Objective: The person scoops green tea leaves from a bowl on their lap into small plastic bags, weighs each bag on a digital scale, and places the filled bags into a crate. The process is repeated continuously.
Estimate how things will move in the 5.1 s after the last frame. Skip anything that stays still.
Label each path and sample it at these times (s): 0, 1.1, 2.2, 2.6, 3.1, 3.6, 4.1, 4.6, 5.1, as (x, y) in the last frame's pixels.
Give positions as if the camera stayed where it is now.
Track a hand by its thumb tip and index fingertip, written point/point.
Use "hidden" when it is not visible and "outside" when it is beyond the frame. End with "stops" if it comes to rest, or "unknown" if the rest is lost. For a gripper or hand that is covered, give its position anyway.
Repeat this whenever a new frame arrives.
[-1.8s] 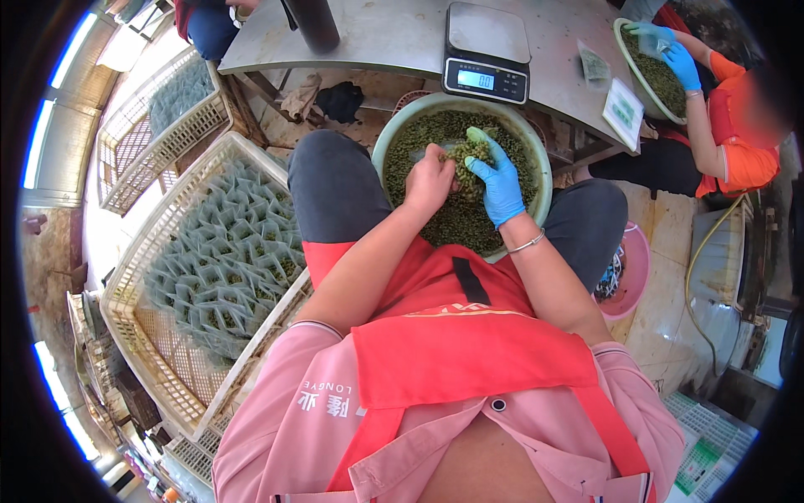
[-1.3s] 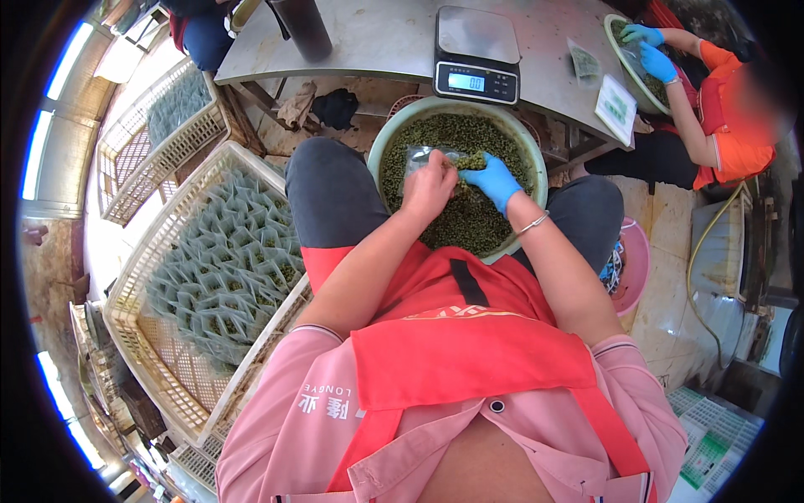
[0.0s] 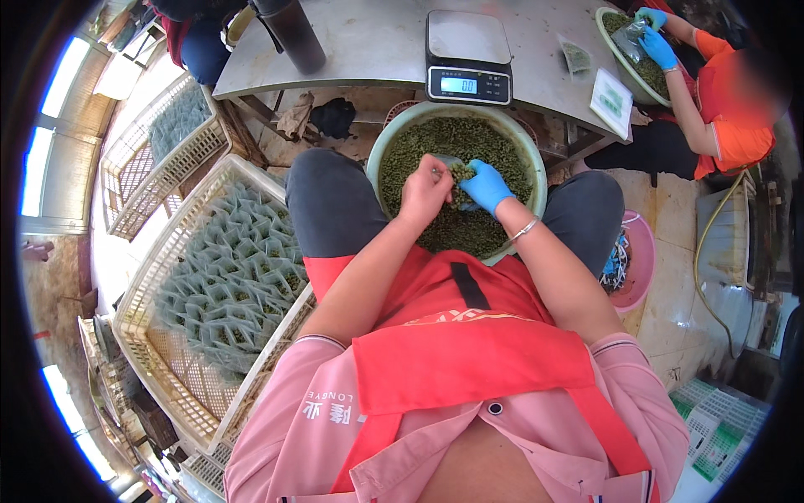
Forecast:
small clear bag of green leaves: (450, 176) (458, 173) (446, 158) (456, 176) (452, 108) (464, 48) stops
clump of green leaves: hidden hidden hidden hidden hidden hidden (466, 167) (479, 159) (478, 123)
left hand: (447, 176)/(442, 174) (444, 178)/(441, 177) (453, 192)/(431, 148) (448, 194)/(442, 161) (417, 151)/(400, 114) (423, 188)/(426, 184) (430, 186)/(423, 184) (434, 159)/(435, 162) (444, 166)/(443, 156)
right hand: (458, 179)/(463, 174) (468, 183)/(459, 169) (467, 177)/(459, 164) (459, 197)/(451, 182) (476, 116)/(466, 106) (464, 164)/(463, 149) (473, 174)/(472, 169) (494, 157)/(491, 151) (494, 126)/(493, 116)

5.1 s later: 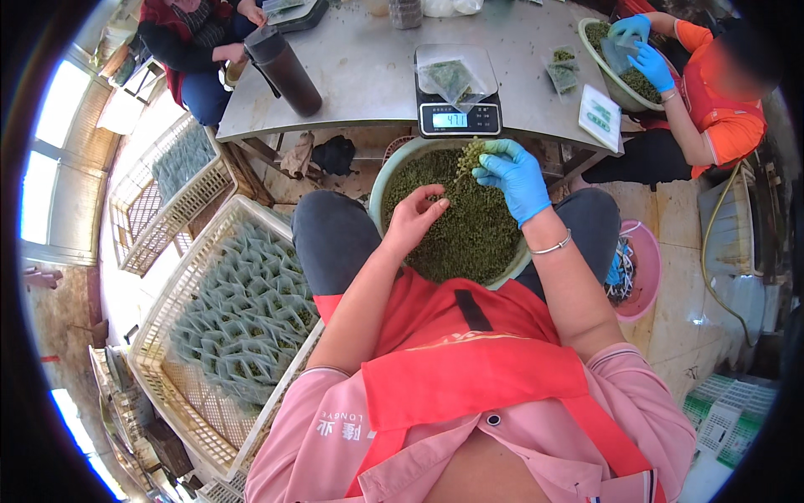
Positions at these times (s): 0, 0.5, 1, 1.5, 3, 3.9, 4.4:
clump of green leaves: (470, 157) (462, 168) (454, 170) (453, 181) hidden hidden hidden
left hand: (441, 200)/(440, 191) (442, 198)/(442, 201) (434, 194)/(435, 195) (441, 204)/(441, 201) (438, 199)/(436, 187) (443, 219)/(441, 201) (441, 205)/(441, 196)
right hand: (486, 158)/(484, 149) (477, 169)/(477, 161) (473, 162)/(469, 154) (466, 176)/(461, 168) (467, 91)/(500, 61) (449, 217)/(452, 212) (482, 191)/(477, 184)

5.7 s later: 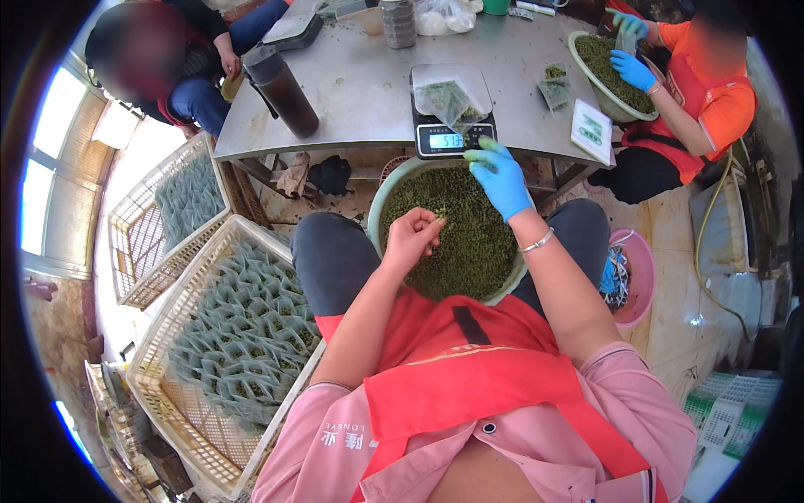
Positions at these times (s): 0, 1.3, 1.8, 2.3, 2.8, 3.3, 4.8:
small clear bag of green leaves: (448, 103) (448, 103) (448, 103) (448, 103) (448, 103) (448, 103) (399, 141)
left hand: (442, 222)/(437, 225) (438, 218)/(438, 220) (426, 210)/(428, 215) (439, 223)/(437, 229) (449, 232)/(445, 235) (447, 233)/(436, 232) (397, 161)/(391, 131)
right hand: (472, 169)/(468, 154) (451, 220)/(446, 212) (476, 217)/(465, 211) (489, 136)/(479, 126) (462, 225)/(457, 216) (482, 162)/(475, 143) (407, 156)/(403, 145)

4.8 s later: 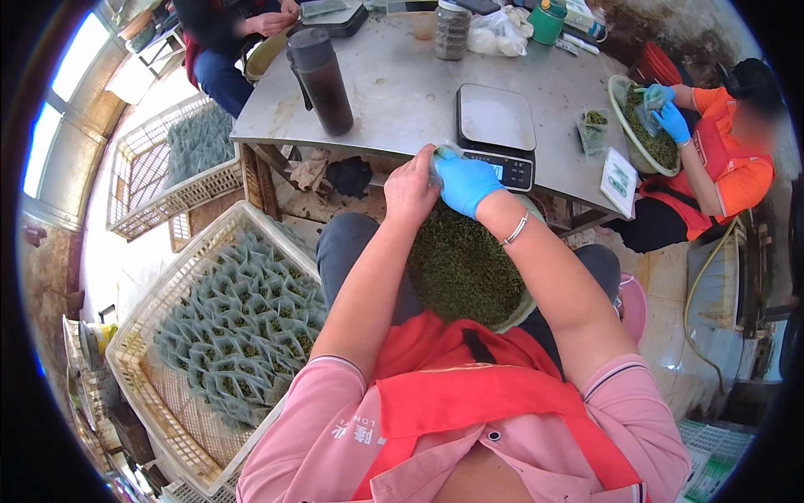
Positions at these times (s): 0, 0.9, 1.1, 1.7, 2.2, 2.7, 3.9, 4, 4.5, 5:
small clear bag of green leaves: (442, 161) (426, 155) (422, 157) (329, 192) (153, 395) hidden hidden hidden hidden hidden
small clear bag of green leaves: (593, 128) (593, 128) (586, 130) (486, 127) (492, 128) stops
left hand: (432, 178)/(432, 147) (433, 168)/(408, 149) (433, 171)/(402, 151) (317, 187)/(324, 175) (154, 385)/(157, 392) (168, 348)/(147, 353) (461, 271)/(458, 257) (463, 269)/(461, 256) (464, 273)/(470, 242) (467, 272)/(466, 264)
right hand: (445, 177)/(442, 164) (530, 147)/(521, 126) (593, 117)/(592, 112) (517, 158)/(513, 139) (511, 206)/(503, 194) (477, 267)/(485, 248) (501, 178)/(499, 171) (505, 188)/(504, 179) (476, 255)/(476, 255) (486, 254)/(484, 249)

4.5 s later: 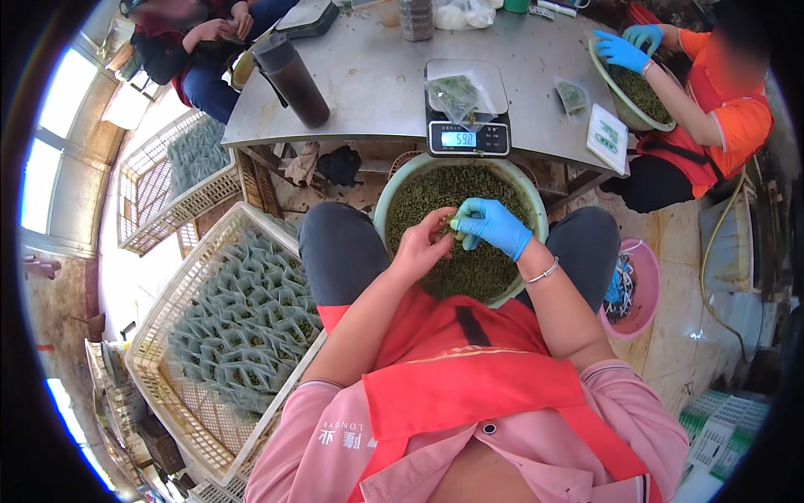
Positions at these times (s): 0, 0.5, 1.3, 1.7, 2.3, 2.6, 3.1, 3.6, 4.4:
small clear bag of green leaves: (457, 98) (457, 98) (458, 98) (456, 94) (461, 99) (461, 99) (450, 90) (408, 144) (399, 135)
left hand: (450, 245)/(453, 214) (453, 244)/(452, 236) (435, 163)/(426, 131) (451, 129)/(473, 94) (428, 156)/(422, 108) (388, 162)/(366, 131) (411, 151)/(397, 127) (406, 159)/(400, 134) (404, 150)/(380, 135)
right hand: (459, 225)/(459, 225) (470, 223)/(467, 219) (468, 123)/(478, 119) (464, 123)/(471, 123) (474, 197)/(468, 190) (490, 154)/(482, 138) (457, 116)/(456, 107) (419, 158)/(411, 151) (554, 64)/(554, 51)

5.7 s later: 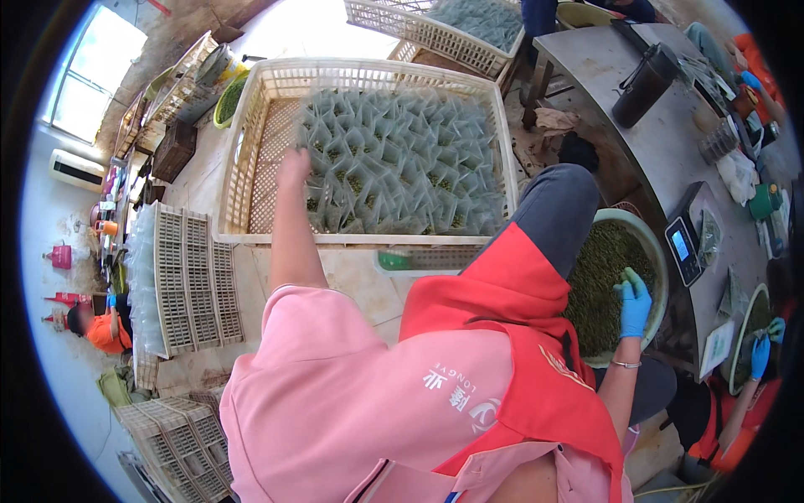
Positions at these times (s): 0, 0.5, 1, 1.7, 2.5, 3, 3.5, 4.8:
small clear bag of green leaves: (710, 235) (710, 235) (710, 235) (710, 235) (710, 235) (706, 234) (662, 203) (637, 181)
small clear bag of green leaves: (731, 292) (731, 292) (731, 292) (731, 292) (731, 292) (731, 292) (731, 292) (736, 236)
left hand: (303, 150)/(292, 155) (460, 138)/(462, 119) (604, 298)/(617, 286) (620, 285)/(636, 267) (617, 267)/(616, 265) (648, 209)/(645, 203) (641, 212)/(648, 190) (633, 170)/(624, 161)
right hand: (625, 284)/(627, 270) (583, 299)/(589, 296) (627, 304)/(634, 294) (664, 284)/(667, 280) (632, 301)/(631, 298) (688, 256)/(693, 247) (659, 221)/(657, 211) (728, 254)/(739, 249)

